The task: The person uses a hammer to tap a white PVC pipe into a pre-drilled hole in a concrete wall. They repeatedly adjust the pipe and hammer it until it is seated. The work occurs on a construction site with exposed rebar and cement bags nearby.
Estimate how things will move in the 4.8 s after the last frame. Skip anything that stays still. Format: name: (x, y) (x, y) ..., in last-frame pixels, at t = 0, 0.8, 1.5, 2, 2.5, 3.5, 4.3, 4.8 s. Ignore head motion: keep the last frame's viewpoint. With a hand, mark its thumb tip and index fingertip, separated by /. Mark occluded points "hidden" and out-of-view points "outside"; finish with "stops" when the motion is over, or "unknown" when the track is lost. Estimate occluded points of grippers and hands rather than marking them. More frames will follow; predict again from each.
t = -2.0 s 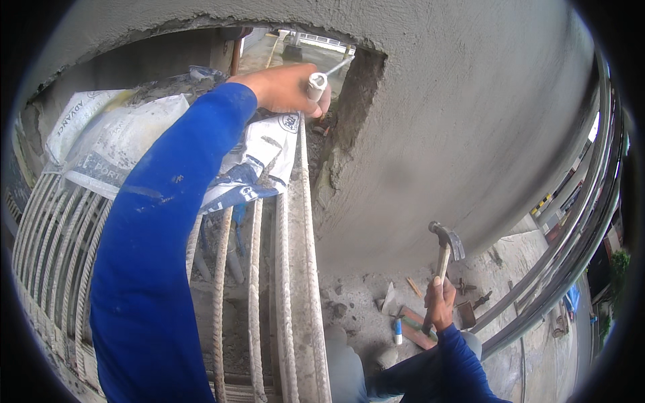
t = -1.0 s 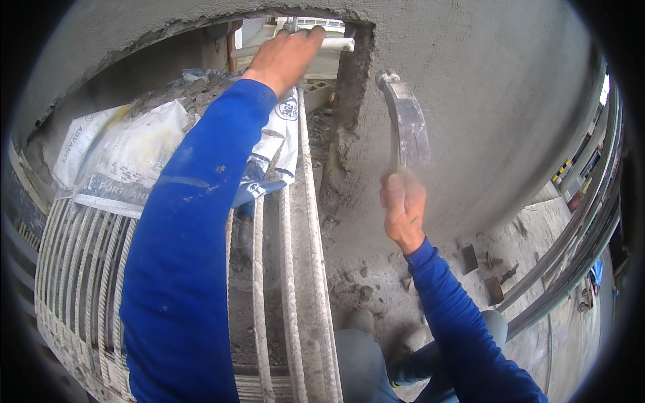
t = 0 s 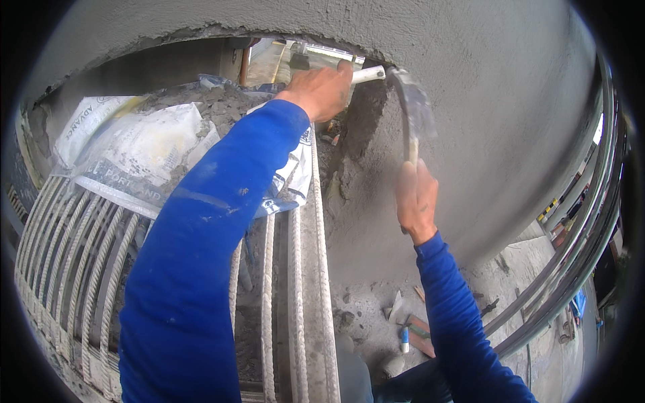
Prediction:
claw hammer with wooden handle: (411, 151) (421, 159) (412, 148) (397, 143) (416, 169) (412, 165) (396, 319) (433, 269)
short white PVC pipe: (324, 87) (308, 86) (310, 79) (310, 81) (310, 75) (287, 75) (313, 91) (310, 92)
left hand: (337, 86)/(335, 73) (328, 85)/(331, 73) (334, 78)/(337, 69) (334, 80)/(336, 70) (326, 76)/(335, 62) (300, 78)/(306, 64) (308, 96)/(318, 85) (327, 95)/(335, 82)
right hand: (403, 164)/(404, 179) (412, 185)/(397, 197) (400, 170)/(382, 186) (389, 168)/(374, 182) (395, 189)/(378, 194) (406, 191)/(380, 210) (390, 328)/(398, 331) (427, 289)/(419, 283)

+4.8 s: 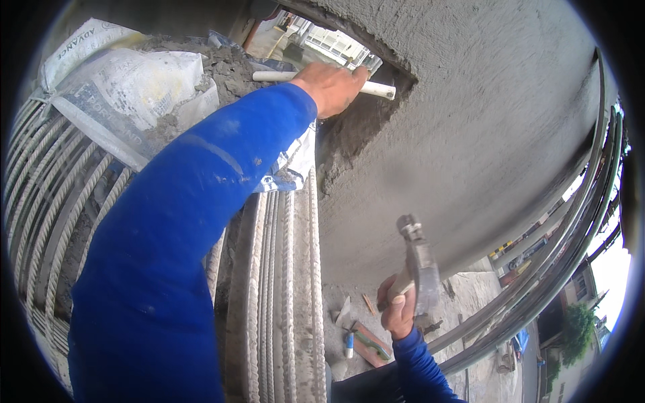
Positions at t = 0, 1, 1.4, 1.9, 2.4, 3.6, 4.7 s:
claw hammer with wooden handle: (405, 279) (391, 178) (393, 173) (403, 130) (400, 176) (422, 138) (433, 112)
short white PVC pipe: (324, 81) (319, 80) (329, 72) (320, 73) (328, 71) (325, 70) (363, 65)
left hand: (340, 89)/(351, 79) (333, 87)/(339, 77) (342, 82)/(345, 75) (337, 83)/(340, 72) (338, 79)/(341, 71) (345, 80)/(350, 72) (342, 63)/(344, 61)
right hand: (400, 297)/(388, 291) (396, 202)/(410, 203) (402, 193)/(415, 194) (400, 161)/(411, 175) (402, 213)/(412, 207) (426, 160)/(425, 152) (442, 142)/(444, 112)

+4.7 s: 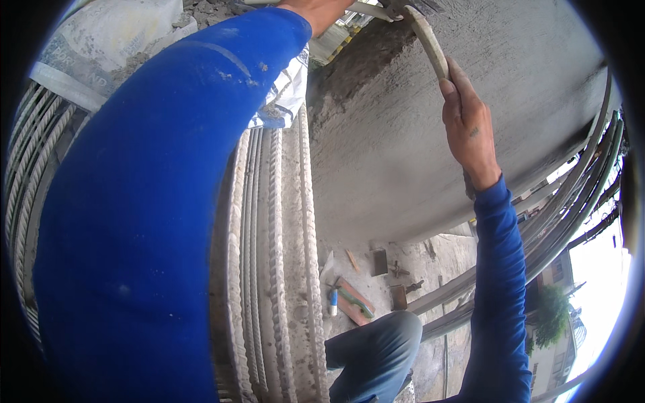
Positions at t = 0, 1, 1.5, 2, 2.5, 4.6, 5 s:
claw hammer with wooden handle: (436, 58) (433, 58) (442, 54) (460, 41) (442, 64) hidden (392, 278)
short white PVC pipe: (358, 7) outside outside (320, 3) (317, 2) hidden (214, 11)
left hand: (335, 3)/(336, 1) (353, 8)/(352, 5) (343, 8)/(351, 2) (335, 6)/(340, 4) (330, 15)/(343, 8) (235, 9)/outside (210, 13)/(228, 0)
right hand: (444, 89)/(448, 60) (447, 83)/(449, 62) (443, 81)/(446, 65) (468, 79)/(468, 53) (454, 93)/(456, 64) (393, 315)/(393, 308) (376, 286)/(378, 278)

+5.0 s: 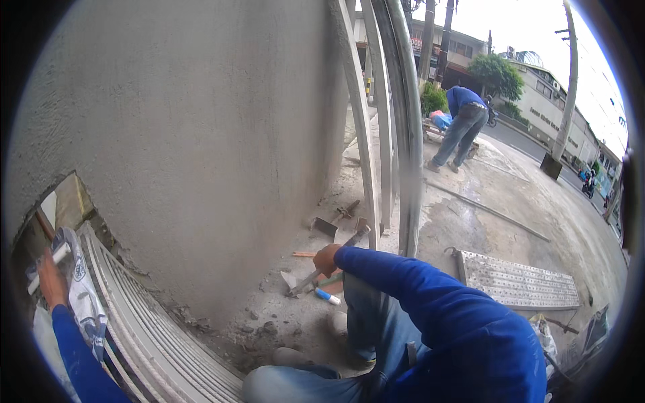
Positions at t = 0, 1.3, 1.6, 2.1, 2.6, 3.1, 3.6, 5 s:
claw hammer with wooden handle: (333, 259) (335, 282) (303, 267) (140, 200) (109, 190) (126, 192) (126, 195) (111, 202)
short white PVC pipe: (48, 268) (67, 242) (69, 229) (64, 227) (65, 225) (76, 210) (89, 195) (74, 227)
left hand: (49, 272)/(45, 250) (67, 250)/(64, 235) (73, 236)/(65, 221) (74, 223)/(65, 207) (71, 225)/(64, 213) (68, 221)/(63, 212) (68, 226)/(64, 212) (80, 229)/(75, 206)
right hand: (331, 278)/(326, 271) (343, 289)/(338, 282) (322, 271)/(310, 261) (207, 217)/(136, 220) (158, 192)/(101, 209) (174, 188)/(119, 205) (169, 200)/(119, 208) (163, 195)/(105, 204)

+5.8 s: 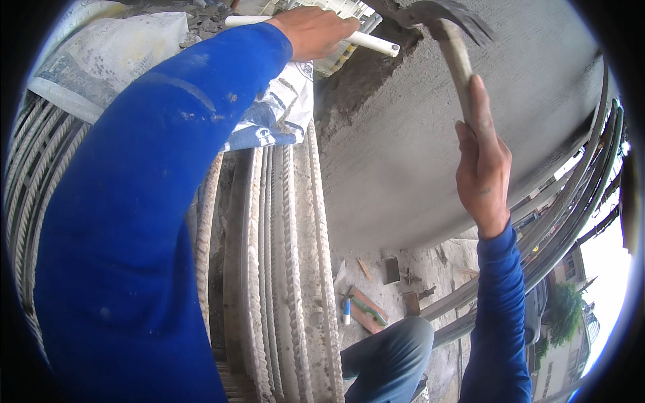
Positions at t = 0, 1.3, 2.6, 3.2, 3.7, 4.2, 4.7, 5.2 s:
claw hammer with wooden handle: (464, 81) (492, 79) (463, 83) (464, 70) (450, 90) (450, 77) (459, 73) (506, 76)
right hand: (457, 124)/(468, 80) (492, 132)/(508, 82) (465, 134)/(467, 84) (474, 125)/(477, 70) (471, 128)/(470, 76) (460, 125)/(466, 73) (468, 127)/(473, 71) (500, 125)/(524, 75)

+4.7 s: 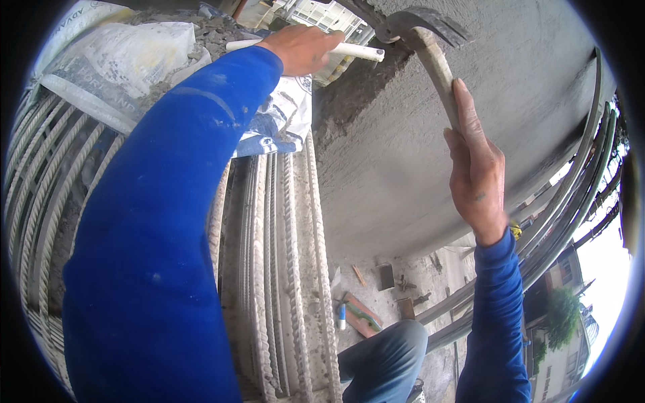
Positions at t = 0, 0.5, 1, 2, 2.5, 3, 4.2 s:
claw hammer with wooden handle: (444, 86) (486, 87) (411, 111) (396, 256) (369, 300) (350, 299) (353, 305)
short white PVC pipe: (306, 46) (314, 50) (306, 39) (298, 47) (208, 80) (149, 140) (152, 134)
left hand: (321, 56)/(332, 42) (325, 59)/(337, 46) (312, 42)/(342, 40) (303, 55)/(316, 47) (220, 97)/(236, 85) (170, 149)/(176, 127) (169, 143)/(164, 134)
right hand: (453, 135)/(457, 83) (482, 133)/(501, 86) (431, 156)/(428, 110) (404, 260)/(402, 233) (359, 312)/(356, 308) (333, 316)/(326, 311) (332, 316)/(328, 309)

